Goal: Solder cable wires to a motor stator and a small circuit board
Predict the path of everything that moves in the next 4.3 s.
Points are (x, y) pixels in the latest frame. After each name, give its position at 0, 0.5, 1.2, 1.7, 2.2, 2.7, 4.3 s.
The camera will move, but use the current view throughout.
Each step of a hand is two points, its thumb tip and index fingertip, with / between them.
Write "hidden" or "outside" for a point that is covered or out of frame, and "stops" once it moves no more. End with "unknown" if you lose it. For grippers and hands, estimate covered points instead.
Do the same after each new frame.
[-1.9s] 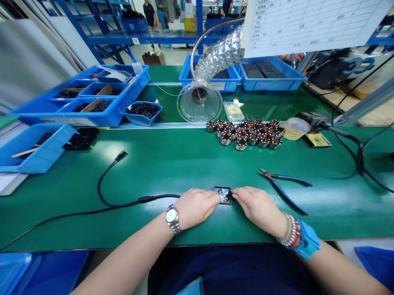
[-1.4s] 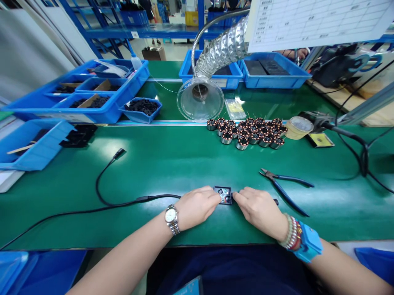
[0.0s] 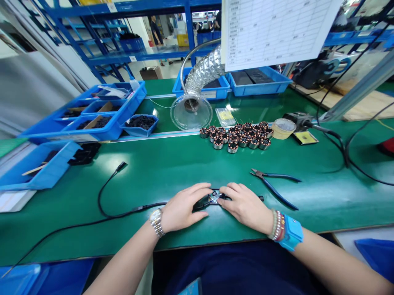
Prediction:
left hand: (207, 213)/(213, 195) (201, 208)/(202, 208) (205, 196)/(203, 201) (204, 197)/(203, 202) (205, 196)/(205, 199) (201, 197)/(204, 193) (212, 202)/(217, 191)
right hand: (222, 205)/(218, 202) (223, 206)/(218, 204) (222, 206)/(211, 196) (214, 203)/(212, 198) (212, 206)/(208, 196) (222, 204)/(215, 196) (232, 187)/(223, 183)

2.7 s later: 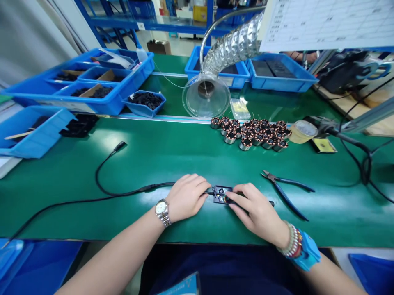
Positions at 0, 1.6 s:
left hand: (208, 194)/(210, 190) (219, 202)/(226, 191)
right hand: (232, 206)/(224, 196) (244, 189)/(236, 183)

